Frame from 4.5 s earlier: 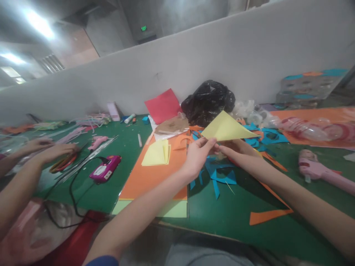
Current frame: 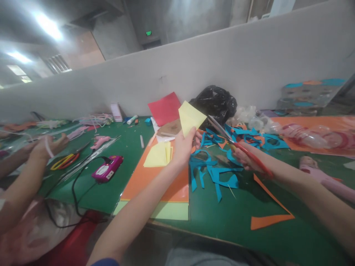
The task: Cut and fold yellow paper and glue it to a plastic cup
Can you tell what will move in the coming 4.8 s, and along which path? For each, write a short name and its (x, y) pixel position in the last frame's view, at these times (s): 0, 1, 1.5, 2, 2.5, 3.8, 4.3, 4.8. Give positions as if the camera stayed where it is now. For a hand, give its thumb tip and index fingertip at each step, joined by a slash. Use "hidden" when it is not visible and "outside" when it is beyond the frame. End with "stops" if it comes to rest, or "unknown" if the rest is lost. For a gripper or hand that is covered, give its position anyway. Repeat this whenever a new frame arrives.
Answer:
yellow paper sheet: (190, 118) (202, 121) (202, 124) (204, 125) (207, 127) (212, 132) (213, 135) (206, 136)
left hand: (197, 125)/(199, 137) (208, 132)/(206, 141) (208, 134)/(206, 142) (212, 134)/(208, 146) (212, 136)/(208, 149) (217, 140)/(207, 152) (217, 143)/(208, 156) (218, 145)/(213, 151)

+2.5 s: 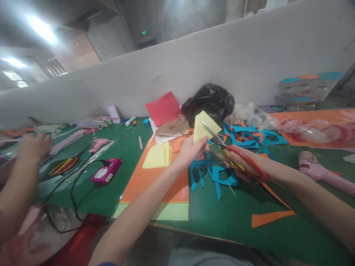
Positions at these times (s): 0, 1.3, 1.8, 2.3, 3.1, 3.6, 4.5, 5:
yellow paper sheet: (204, 126) (209, 131) (211, 134) (204, 135) (217, 145) (213, 143) (222, 149) (218, 148)
scissors with red and yellow handles: (232, 152) hidden (234, 152) (236, 148) (237, 157) (239, 164) stops
left hand: (210, 135)/(206, 148) (215, 139)/(206, 151) (215, 142)/(207, 155) (216, 144)/(211, 150) (226, 160)/(220, 153) (217, 150)/(215, 146) (220, 146)/(221, 144) (219, 142)/(216, 140)

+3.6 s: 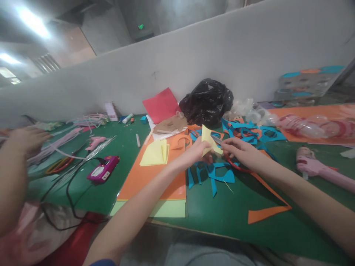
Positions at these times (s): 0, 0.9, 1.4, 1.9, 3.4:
yellow paper sheet: (210, 140) (219, 146) (216, 145) (197, 137) (158, 153)
left hand: (214, 147)/(213, 143) (217, 142)/(218, 141) (216, 138)/(213, 137) (193, 124)/(188, 126) (158, 147)/(159, 147)
right hand: (220, 146)/(221, 149) (220, 144)/(216, 140) (223, 138)/(221, 141) (221, 138)/(221, 142) (219, 146)/(214, 154)

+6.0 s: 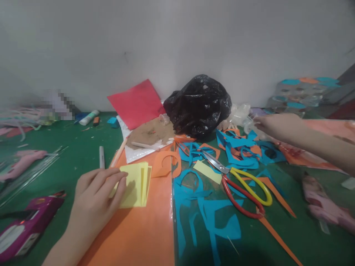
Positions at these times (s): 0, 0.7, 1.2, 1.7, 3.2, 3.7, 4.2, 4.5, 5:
small clear plastic cup: (252, 126) (253, 124) (265, 120) (212, 177) (203, 169) (205, 174) (214, 178) (213, 175) (216, 176)
pink hot glue gun: (325, 205) (325, 205) (325, 205) (325, 205) (325, 205) (327, 204) outside (320, 197) (289, 215)
left hand: (122, 177)/(126, 179) (126, 180)/(130, 180) (129, 183)/(136, 180) (221, 191)/(216, 169) (204, 178)/(202, 160) (206, 183)/(205, 165) (216, 190)/(210, 171) (216, 187)/(207, 170) (218, 188)/(211, 170)
right hand: (257, 126)/(259, 126) (256, 122)/(259, 120) (279, 113)/(272, 111) (220, 176)/(210, 174) unknown

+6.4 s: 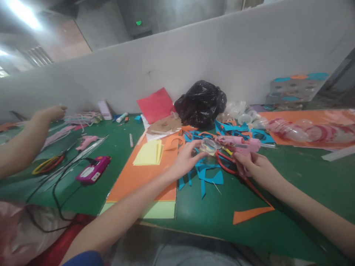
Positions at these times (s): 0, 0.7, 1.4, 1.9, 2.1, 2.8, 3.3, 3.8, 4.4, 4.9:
small clear plastic cup: (208, 146) (208, 147) (208, 147) (205, 144) (203, 142) (202, 141) (202, 141) (202, 141) (201, 141) (199, 141)
left hand: (207, 152)/(205, 143) (207, 153)/(206, 144) (207, 153)/(205, 144) (204, 151)/(203, 143) (203, 149)/(201, 141) (202, 147)/(199, 139) (202, 148)/(200, 139) (202, 148)/(200, 139) (202, 148)/(198, 141) (201, 147)/(194, 144)

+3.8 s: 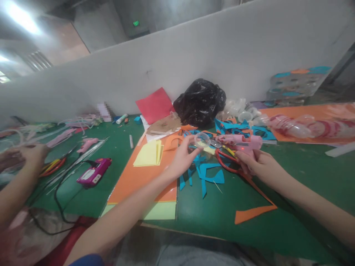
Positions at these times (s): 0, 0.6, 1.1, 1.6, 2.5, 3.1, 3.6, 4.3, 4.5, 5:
small clear plastic cup: (202, 140) (201, 140) (199, 140) (198, 141) (199, 140) (198, 140) (205, 144) (209, 147) stops
left hand: (202, 147)/(200, 139) (202, 147)/(198, 140) (201, 147)/(193, 143) (201, 147)/(194, 143) (202, 146)/(194, 143) (201, 146)/(194, 143) (206, 150)/(200, 145) (210, 155)/(205, 145) stops
right hand: (234, 152)/(247, 169) (235, 151)/(246, 168) (234, 154)/(246, 174) (233, 156)/(240, 169) (233, 156)/(244, 172) (232, 154)/(247, 174) stops

